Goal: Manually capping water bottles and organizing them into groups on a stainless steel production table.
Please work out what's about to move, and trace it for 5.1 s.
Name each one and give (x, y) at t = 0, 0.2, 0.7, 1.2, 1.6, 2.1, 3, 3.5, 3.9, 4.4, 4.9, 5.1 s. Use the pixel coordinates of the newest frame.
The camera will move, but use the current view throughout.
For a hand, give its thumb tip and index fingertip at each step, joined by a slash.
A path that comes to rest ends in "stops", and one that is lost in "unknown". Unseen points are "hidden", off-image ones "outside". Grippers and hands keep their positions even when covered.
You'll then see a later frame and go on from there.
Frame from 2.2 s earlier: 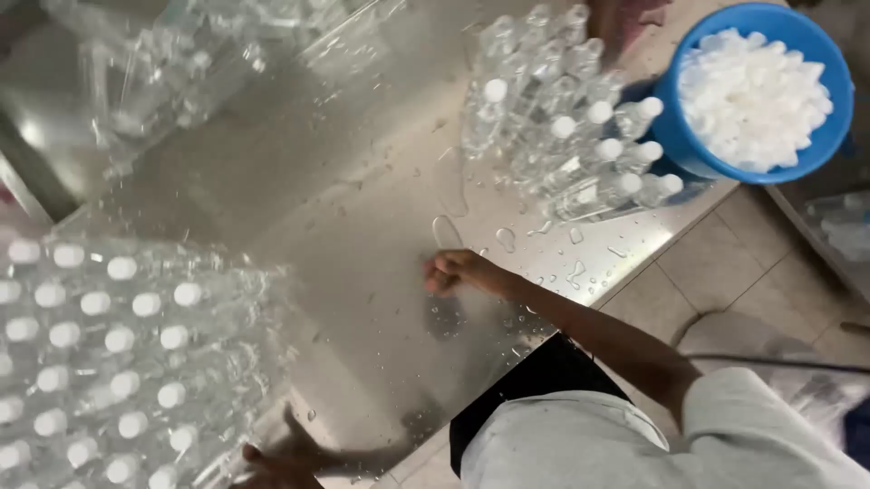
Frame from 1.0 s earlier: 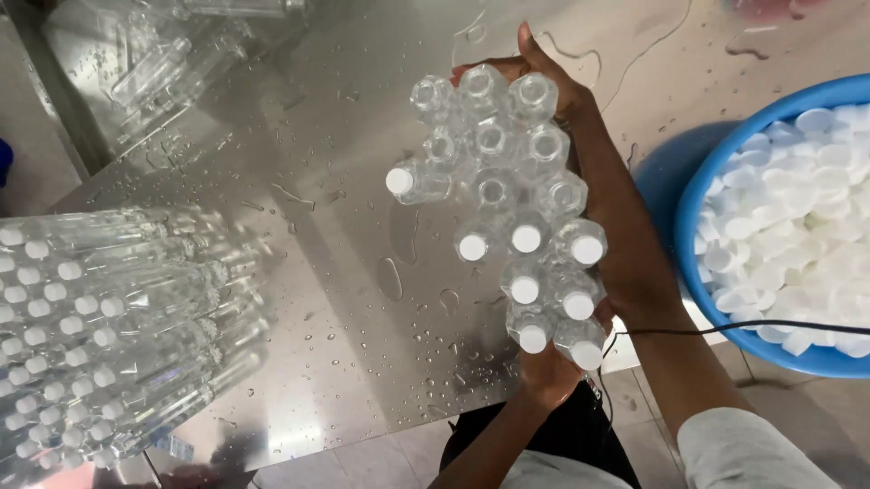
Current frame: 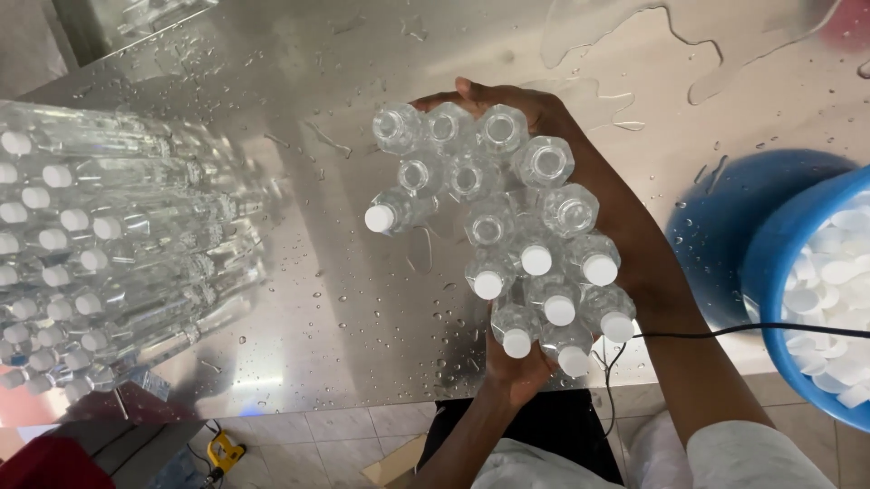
bunch of clear water bottles: (510, 231) (487, 242) (402, 276) (348, 308) (314, 305) (314, 296) stops
blue bowl of white caps: (822, 296) (822, 296) (822, 296) (822, 296) (822, 296) outside (601, 305) (610, 290) stops
clear bottle with white cap: (514, 331) (493, 342) (399, 369) (338, 397) (328, 389) (331, 388) (331, 388) (286, 378) (285, 422) outside outside (240, 480)
clear bottle with white cap: (398, 212) (382, 234) (337, 273) (289, 300) (264, 306) (278, 307) stops
clear bottle with white cap: (491, 274) (470, 288) (385, 317) (332, 344) (312, 341) (320, 339) stops
clear bottle with white cap: (534, 251) (513, 262) (419, 293) (361, 324) (337, 323) stops
clear bottle with white cap: (552, 299) (532, 309) (438, 336) (376, 365) (358, 357) stops
clear bottle with white cap: (593, 261) (570, 270) (469, 300) (401, 335) (379, 331) (376, 341) stops
clear bottle with white cap: (567, 348) (538, 357) (430, 385) (368, 415) (367, 400) (372, 392) stops
clear bottle with white cap: (608, 314) (585, 322) (479, 348) (408, 381) (394, 370) stops
left hand: (494, 308)/(534, 296) (476, 317)/(515, 302) (404, 343)/(437, 326) (343, 368)/(374, 350) (352, 367)/(395, 358) (349, 385)/(362, 371) (325, 412)/(307, 371) (311, 387)/(300, 345) (286, 405)/(314, 377) outside/(276, 445) outside/(274, 487) outside/(269, 434)
right hand: (526, 143)/(447, 79) (473, 145)/(396, 101) (342, 168)/(304, 162) (278, 195)/(267, 206) (373, 202)/(368, 176) (755, 336)/(761, 298) (455, 399)/(463, 379) outside/(364, 487) (291, 460)/(285, 454) (239, 458)/(248, 433) outside/(263, 485) (266, 413)/(301, 423)

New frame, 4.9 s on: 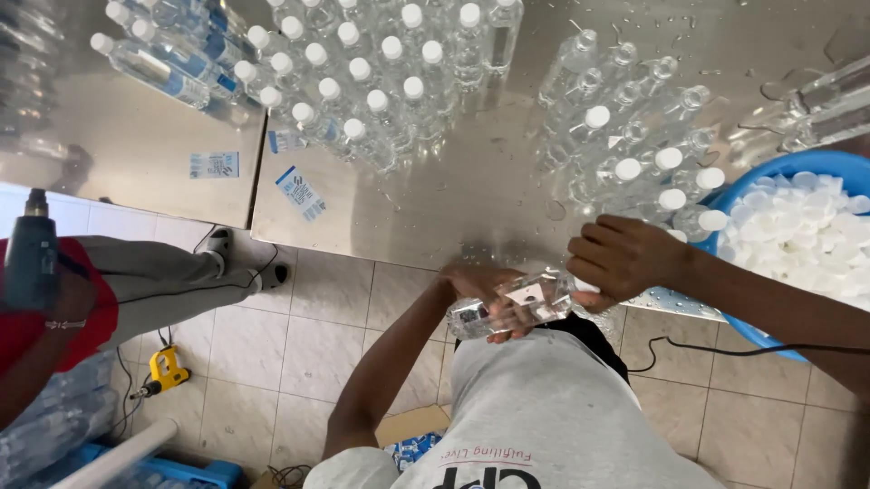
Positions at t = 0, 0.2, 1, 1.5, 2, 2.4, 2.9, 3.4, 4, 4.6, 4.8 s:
clear bottle with white cap: (517, 304) (512, 268) (347, 163) (340, 160) stops
clear bottle with white cap: (576, 139) (576, 139) (579, 146) (526, 210) (513, 234) (521, 250) (495, 288) (460, 256) (358, 185) stops
clear bottle with white cap: (605, 179) (605, 179) (605, 179) (605, 179) (605, 179) (605, 179) (605, 179) (605, 179) (606, 179) (530, 227) (530, 243)
left hand: (523, 314)/(554, 281) (531, 295)/(526, 248) (378, 170)/(314, 163) (542, 243)/(523, 189) (526, 242)/(530, 223) (521, 281)/(536, 247) (497, 313)/(524, 278) (465, 266)/(478, 234) (381, 177)/(329, 185) (535, 276)/(535, 223) (526, 278)/(528, 230)
right hand: (571, 292)/(578, 262) (554, 219)/(577, 241) (585, 130)/(604, 112) (543, 185)/(549, 164) (565, 184)/(550, 168) (562, 237)/(596, 244) (554, 295)/(555, 256) (512, 234)/(536, 254) (610, 175)/(624, 157) (570, 218)/(565, 196) (570, 220)/(598, 227)

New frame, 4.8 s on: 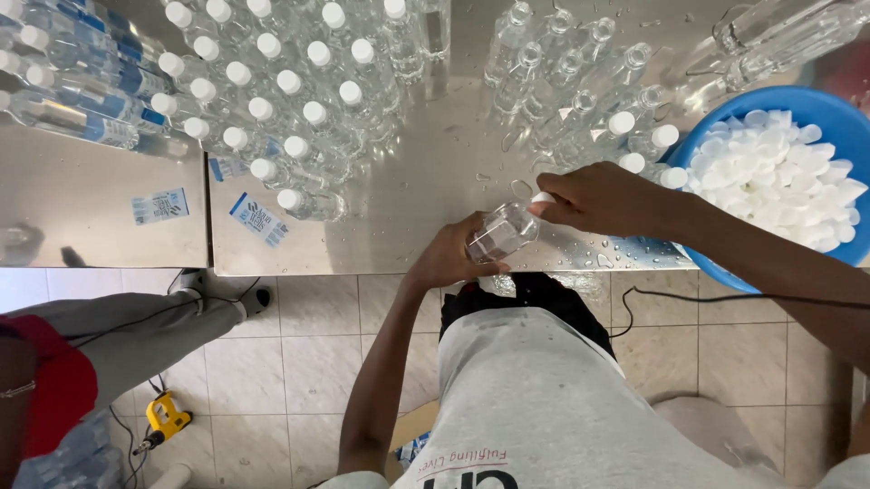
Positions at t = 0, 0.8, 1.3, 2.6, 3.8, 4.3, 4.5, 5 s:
clear bottle with white cap: (503, 234) (481, 252) (381, 196) (354, 163) stops
clear bottle with white cap: (601, 139) (601, 139) (601, 139) (540, 195) (483, 246) (487, 240) (478, 288) (457, 243)
left hand: (505, 270)/(499, 219) (463, 285)/(464, 236) (422, 211)/(371, 194) (549, 239)/(534, 155) (492, 264)/(500, 243) (504, 278)/(481, 223) (484, 318)/(502, 260) (452, 256)/(453, 223)
right hand: (539, 204)/(568, 206) (507, 220)/(528, 243) (365, 186)/(374, 171) (559, 202)/(563, 174) (507, 189)/(516, 181) (530, 201)/(543, 189) (528, 276)/(518, 240) (496, 209)/(509, 237)

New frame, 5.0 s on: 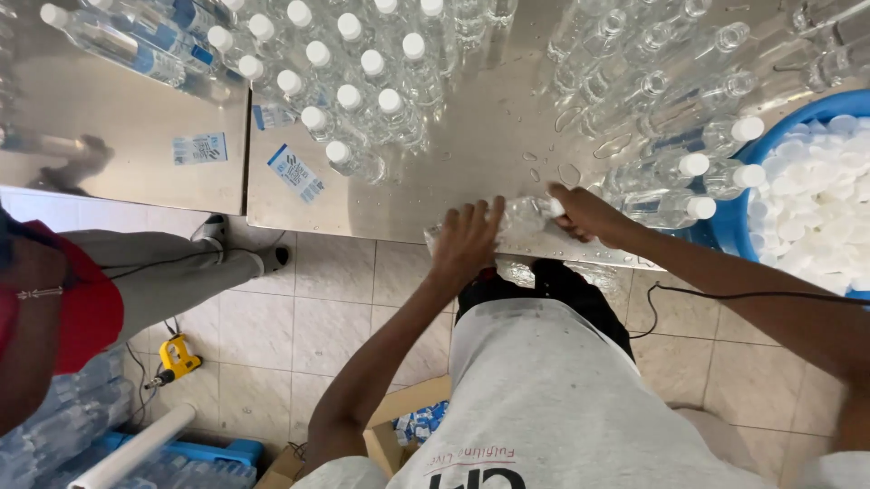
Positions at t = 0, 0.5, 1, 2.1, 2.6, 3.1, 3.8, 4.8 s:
clear bottle with white cap: (496, 221) (399, 176) (388, 152) stops
clear bottle with white cap: (661, 174) (661, 174) (668, 170) (501, 209) (526, 220) (503, 293) (492, 119) (474, 49)
clear bottle with white cap: (718, 140) (718, 140) (718, 140) (718, 140) (718, 140) (718, 140) (718, 140) (639, 170)
left hand: (489, 234)/(497, 199) (403, 200)/(410, 196) (459, 192)/(452, 177) (507, 211)/(515, 189) (528, 252)/(528, 200) (500, 304)/(532, 292) (509, 171)/(469, 124) (583, 216)/(585, 184)
right hand: (544, 190)/(551, 221) (382, 182)/(383, 152) (665, 178)/(689, 163) (543, 155)/(535, 140) (558, 176)/(591, 201) (559, 258)/(573, 253) (469, 97)/(483, 85) (650, 153)/(672, 143)

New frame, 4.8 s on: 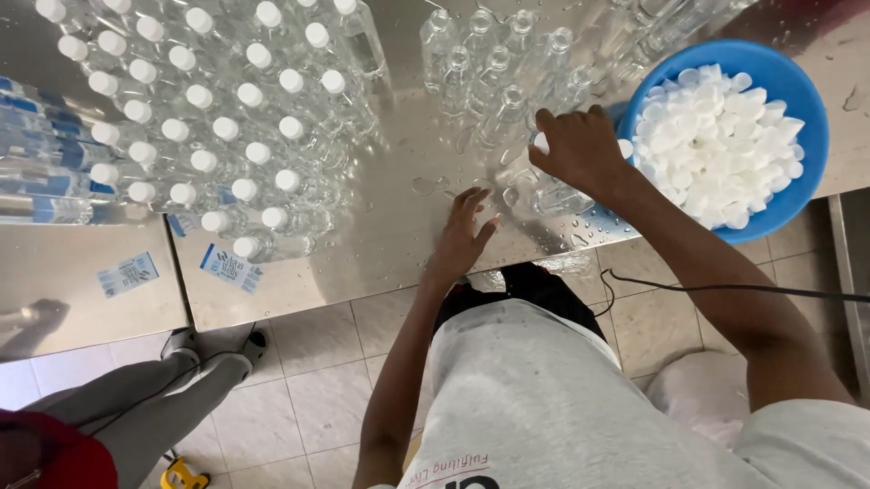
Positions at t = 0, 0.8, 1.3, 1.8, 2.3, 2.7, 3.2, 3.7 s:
clear bottle with white cap: (526, 166) (422, 245) (432, 264) (442, 279) (458, 248) (391, 200) hidden hidden
left hand: (496, 220)/(489, 191) (431, 247)/(430, 224) (445, 285)/(446, 244) (444, 300)/(453, 252) (453, 280)/(443, 245) (418, 216)/(362, 202) (364, 158)/(356, 144) (514, 231)/(501, 192)
right hand: (532, 146)/(548, 132) (462, 192)/(456, 172) (452, 218)/(447, 197) (468, 231)/(479, 224) (476, 213)/(495, 233) (380, 188)/(391, 174) (488, 139)/(491, 129) (555, 212)/(567, 192)

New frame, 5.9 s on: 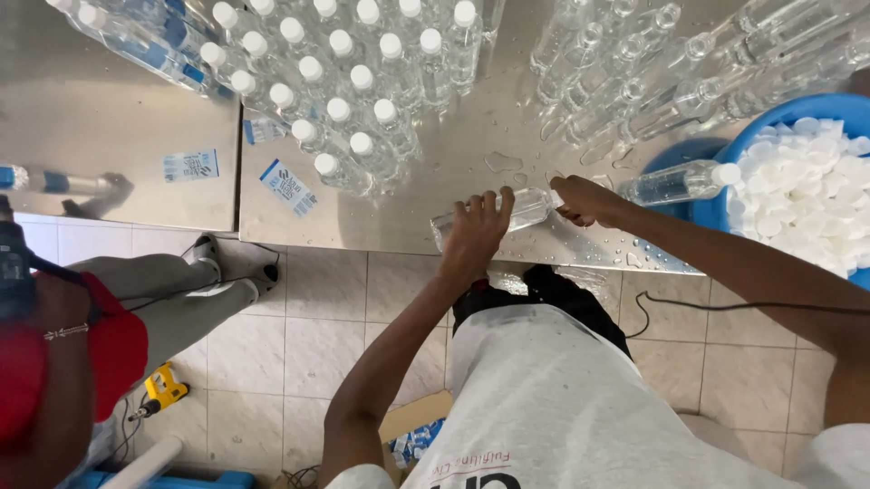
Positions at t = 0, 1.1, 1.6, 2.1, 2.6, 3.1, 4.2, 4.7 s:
clear bottle with white cap: (681, 183) (680, 190) (548, 219) (492, 222) (531, 226) (513, 283) (488, 26) hidden
left hand: (491, 226)/(498, 193) (551, 187)/(545, 165) (561, 234)/(559, 214) (510, 228)/(508, 216) (527, 256)/(519, 213) (503, 302)/(539, 289) (502, 241)/(477, 207) (521, 245)/(513, 208)
right hand: (545, 181)/(559, 208) (684, 195)/(699, 178) (615, 170)/(606, 150) (541, 183)/(527, 162) (557, 188)/(592, 213) (564, 271)/(573, 237) (475, 3)/outside (509, 136)/(481, 125)

